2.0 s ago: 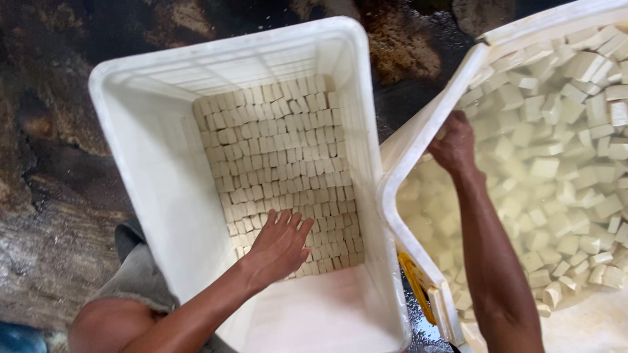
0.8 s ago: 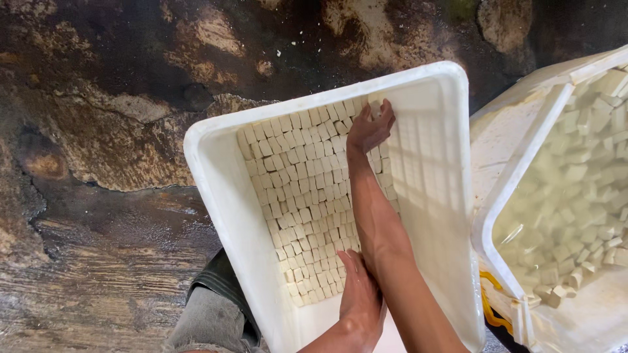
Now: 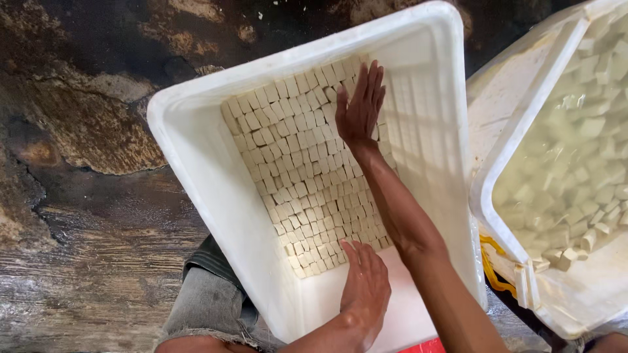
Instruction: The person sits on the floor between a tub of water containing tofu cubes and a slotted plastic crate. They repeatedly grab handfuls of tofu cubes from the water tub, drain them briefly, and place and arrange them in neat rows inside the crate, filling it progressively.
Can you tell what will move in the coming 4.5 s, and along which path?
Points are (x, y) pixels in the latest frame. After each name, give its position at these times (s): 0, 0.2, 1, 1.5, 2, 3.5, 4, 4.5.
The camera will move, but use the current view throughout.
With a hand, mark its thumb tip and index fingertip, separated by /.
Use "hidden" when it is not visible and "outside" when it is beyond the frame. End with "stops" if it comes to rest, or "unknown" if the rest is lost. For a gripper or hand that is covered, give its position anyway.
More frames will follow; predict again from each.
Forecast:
white octagonal plastic tub: (579, 172) (579, 172) (579, 172) (579, 172) (579, 172) (621, 217) (602, 213) (602, 217)
handful of tofu cubes: hidden hidden hidden hidden hidden hidden (523, 222) (477, 211)
left hand: (367, 311)/(375, 261) (376, 323)/(380, 269) (405, 303)/(403, 256) (393, 307)/(394, 254) (390, 313)/(396, 259) (455, 153)/(403, 138) (416, 149)/(394, 137) (419, 150)/(395, 137)
right hand: (333, 82)/(362, 53) (327, 85)/(355, 51) (299, 143)/(312, 107) (314, 144)/(325, 111) (334, 164)/(352, 136) (548, 229)/(544, 222) (510, 227)/(516, 208) (484, 220)/(471, 212)

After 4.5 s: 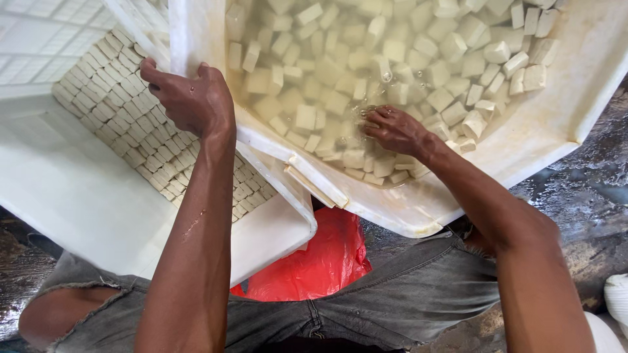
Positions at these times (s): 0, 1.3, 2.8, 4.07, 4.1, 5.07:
white octagonal plastic tub: (388, 78) (386, 76) (376, 51) stops
handful of tofu cubes: (365, 124) (344, 127) (187, 303) (270, 183) (272, 181) hidden
left hand: (201, 70)/(147, 62) (204, 71)/(147, 64) (149, 274)/(205, 217) (261, 187)/(263, 170) (264, 187)/(265, 171) (231, 170)/(235, 167)
right hand: (376, 130)/(359, 126) (333, 141)/(336, 105) (201, 346)/(142, 330) (272, 189)/(264, 180) (274, 189)/(265, 181) (362, 185)/(350, 169)

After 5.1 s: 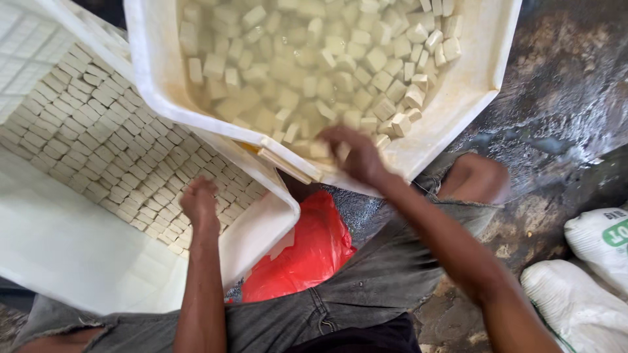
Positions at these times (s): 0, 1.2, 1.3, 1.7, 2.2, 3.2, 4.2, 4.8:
white octagonal plastic tub: (324, 59) (338, 70) (333, 70) (334, 73) (334, 71) (330, 66) (332, 39) (342, 8)
handful of tofu cubes: hidden (317, 114) (320, 116) (311, 151) (300, 108) (296, 114) (264, 103) (301, 137)
left hand: (204, 178)/(208, 175) (167, 93)/(121, 101) (167, 92)/(121, 100) (169, 90)/(123, 98) (170, 88)/(125, 99) (176, 85)/(130, 100) (172, 81)/(130, 95) (216, 149)/(237, 139)
right hand: (331, 159)/(316, 145) (312, 120)/(318, 115) (316, 124)/(317, 112) (314, 166)/(302, 155) (296, 122)/(292, 94) (293, 124)/(287, 97) (258, 120)/(262, 80) (293, 185)/(311, 97)

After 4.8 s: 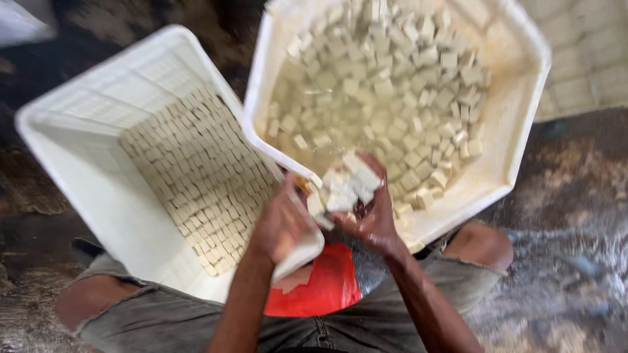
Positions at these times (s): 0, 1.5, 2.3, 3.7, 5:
handful of tofu cubes: (345, 186) (311, 263) (299, 277) (313, 265) (278, 219)
left hand: (281, 182)/(294, 180) (294, 246)/(316, 212) (285, 261)/(306, 225) (257, 259)/(288, 215) (155, 241)/(160, 224)
right hand: (331, 220)/(358, 161) (314, 304)/(304, 271) (307, 309)/(291, 292) (298, 293)/(342, 227) (275, 246)/(272, 197)

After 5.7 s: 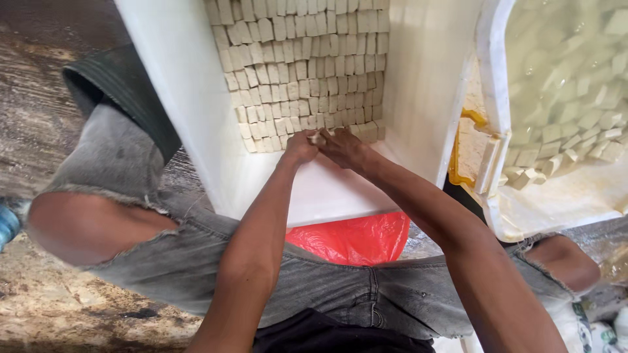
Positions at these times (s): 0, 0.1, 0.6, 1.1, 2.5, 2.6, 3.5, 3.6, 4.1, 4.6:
white octagonal plastic tub: (569, 103) (569, 103) (569, 103) (569, 103) (558, 75) (560, 75) (567, 65) (569, 63) (568, 70) (573, 79)
handful of tofu cubes: hidden hidden hidden hidden (545, 175) (546, 174) (551, 168) (555, 170) outside (596, 112)
left hand: (318, 142)/(320, 125) (320, 144)/(319, 128) (329, 150)/(320, 127) (386, 24)/(355, 8) outside outside outside outside outside outside
right hand: (334, 149)/(309, 138) (337, 152)/(305, 136) (342, 149)/(335, 137) (520, 175)/(527, 159) (530, 182)/(549, 164) (529, 182)/(550, 163) (523, 171)/(552, 153) (535, 168)/(561, 153) (601, 113)/outside (575, 97)/(614, 100)

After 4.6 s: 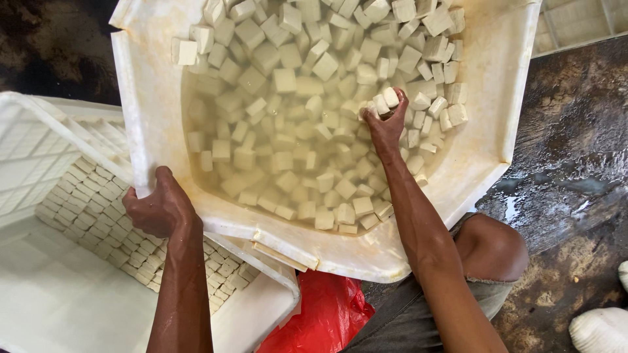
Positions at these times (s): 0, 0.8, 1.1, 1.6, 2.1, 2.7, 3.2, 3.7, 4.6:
white octagonal plastic tub: (319, 116) (352, 127) (352, 127) (352, 127) (352, 127) (352, 127) (352, 127) (347, 125) (346, 127)
handful of tofu cubes: (380, 104) (207, 275) (207, 283) (227, 276) (226, 280) (219, 299) hidden hidden hidden
handful of tofu cubes: hidden hidden hidden hidden hidden hidden (318, 163) (292, 176) (296, 186)
left hand: (163, 169)/(137, 188) (156, 230)/(171, 219) (198, 277)/(198, 265) (230, 280)/(222, 273) (235, 279)/(223, 269) (194, 274)/(175, 276) (126, 143)/(121, 162) (132, 141)/(126, 164) (135, 142)/(127, 167)
right hand: (362, 105)/(393, 82) (225, 295)/(199, 251) (230, 278)/(204, 279) (238, 265)/(223, 264) (232, 278)/(223, 270) (345, 169)/(338, 156) (319, 172)/(311, 153) (291, 185)/(287, 166) (292, 197)/(289, 178)

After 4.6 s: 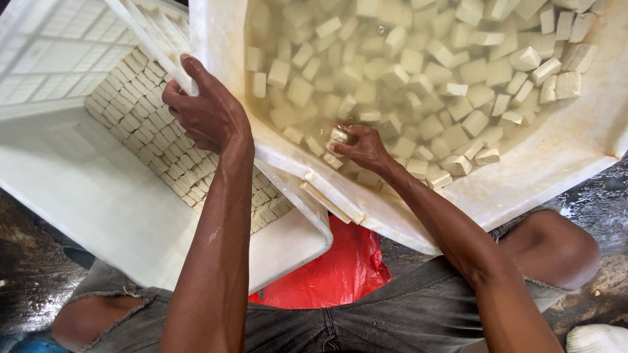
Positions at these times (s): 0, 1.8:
white octagonal plastic tub: (412, 86) (404, 105)
handful of tofu cubes: (338, 140) (320, 128)
left hand: (187, 59)/(175, 84) (201, 59)/(187, 88)
right hand: (331, 151)/(332, 129) (314, 136)/(322, 108)

